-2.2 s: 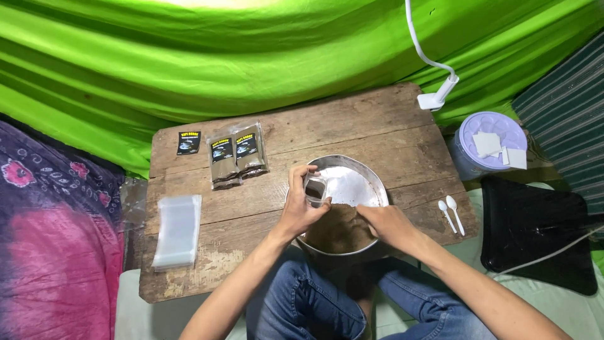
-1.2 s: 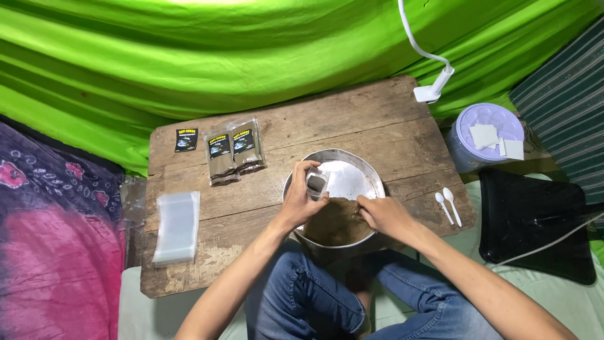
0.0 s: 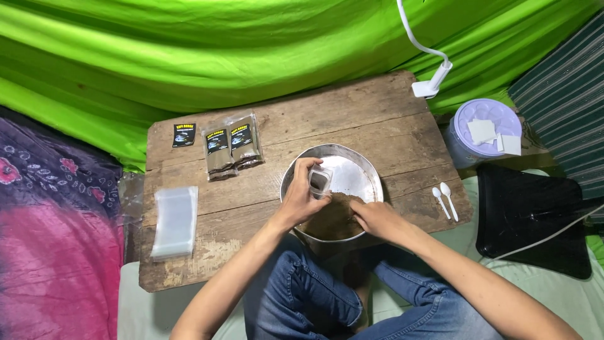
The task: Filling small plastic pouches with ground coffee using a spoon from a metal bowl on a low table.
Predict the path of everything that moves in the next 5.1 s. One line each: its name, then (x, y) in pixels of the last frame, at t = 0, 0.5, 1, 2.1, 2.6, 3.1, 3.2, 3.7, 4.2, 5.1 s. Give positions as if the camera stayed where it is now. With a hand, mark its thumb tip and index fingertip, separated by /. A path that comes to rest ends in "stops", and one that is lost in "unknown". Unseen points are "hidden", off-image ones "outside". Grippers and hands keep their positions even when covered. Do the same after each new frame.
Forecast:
clear plastic pouch with ground coffee: (320, 179) (320, 181) (320, 180) (336, 185) (339, 186) (328, 181) (329, 182) (330, 184) (322, 180) (321, 181)
metal spoon: hidden (354, 209) (355, 208) (373, 155) (349, 174) (373, 173) (370, 192) (354, 208) hidden hidden
left hand: (328, 198)/(320, 163) (330, 196)/(320, 163) (328, 198)/(320, 163) (346, 197)/(331, 158) (346, 202)/(333, 158) (337, 198)/(328, 160) (338, 198)/(328, 160) (346, 197)/(329, 152) (335, 189)/(319, 149) (333, 185)/(325, 152)
right hand: (359, 216)/(353, 210) (358, 210)/(353, 203) (357, 210)/(356, 208) (378, 152)/(387, 140) (352, 179)/(349, 168) (388, 170)/(386, 164) (373, 193)/(368, 187) (359, 210)/(352, 207) stops

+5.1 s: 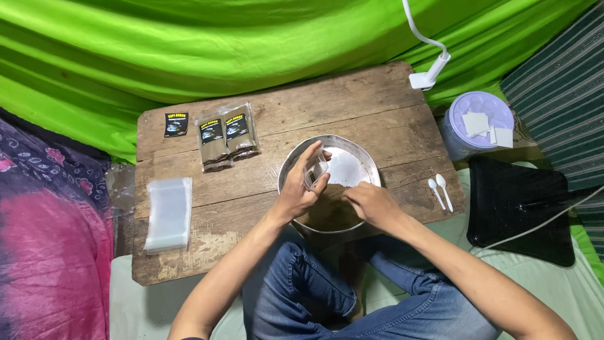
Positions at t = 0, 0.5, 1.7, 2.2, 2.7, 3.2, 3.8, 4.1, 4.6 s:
clear plastic pouch with ground coffee: (316, 171) (318, 172) (315, 169) (315, 168) (314, 170) (315, 170) (341, 156) (338, 170) (331, 168)
metal spoon: hidden (348, 192) (341, 192) (348, 194) (357, 204) (356, 220) stops
left hand: (328, 175)/(321, 141) (334, 182)/(319, 142) (328, 188)/(310, 139) (320, 189)/(310, 140) (326, 186)/(309, 140) (327, 185)/(310, 140) (338, 190)/(323, 148) (334, 190)/(321, 180) (334, 188)/(325, 176)
right hand: (349, 199)/(346, 198) (351, 191)/(350, 190) (346, 192)/(344, 192) (351, 194)/(350, 195) (359, 204)/(356, 202) (362, 241)/(351, 204) (343, 189)/(337, 183) (328, 196)/(321, 186) (335, 192)/(327, 172)

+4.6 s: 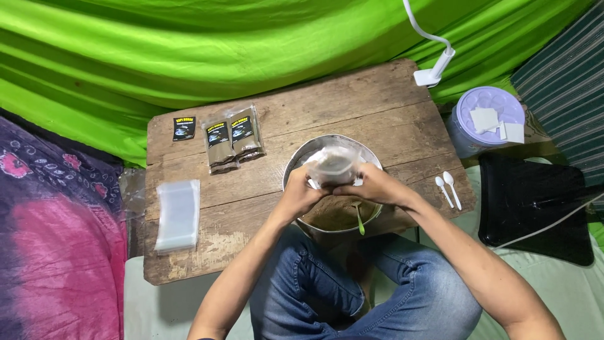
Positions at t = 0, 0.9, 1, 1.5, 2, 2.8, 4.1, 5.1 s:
clear plastic pouch with ground coffee: (333, 168) (333, 155) (337, 156) (326, 143) (326, 154) (327, 163) (325, 175) (326, 158)
left hand: (337, 188)/(327, 177) (334, 179)/(333, 169) (338, 182)/(335, 166) (328, 171)/(329, 159) (345, 188)/(327, 159) (337, 183)/(332, 153) (325, 178)/(318, 147) (336, 185)/(322, 155)
right hand: (338, 192)/(330, 172) (329, 176)/(339, 176) (333, 171)/(340, 173) (346, 162)/(341, 153) (340, 166)/(338, 167) (332, 188)/(328, 170) (337, 187)/(330, 163) (330, 184)/(331, 171)

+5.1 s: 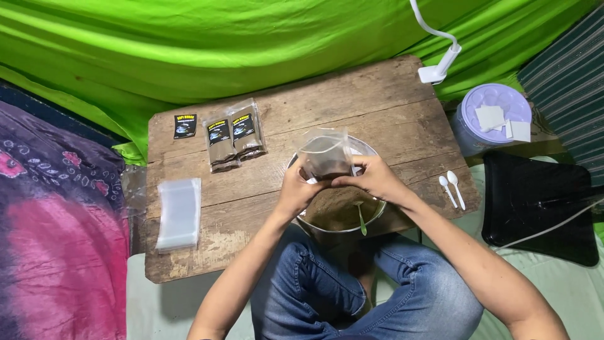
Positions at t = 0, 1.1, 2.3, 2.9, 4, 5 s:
clear plastic pouch with ground coffee: (327, 157) (327, 166) (323, 159) (323, 155) (344, 168) (330, 157)
left hand: (338, 184)/(324, 153) (340, 186)/(325, 154) (331, 182)/(325, 163) (334, 178)/(332, 167) (327, 176)/(327, 172) (330, 177)/(326, 160)
right hand: (332, 183)/(332, 170) (341, 179)/(338, 175) (344, 172)/(335, 167) (339, 177)/(335, 175) (339, 175)/(334, 164) (341, 166)/(335, 162)

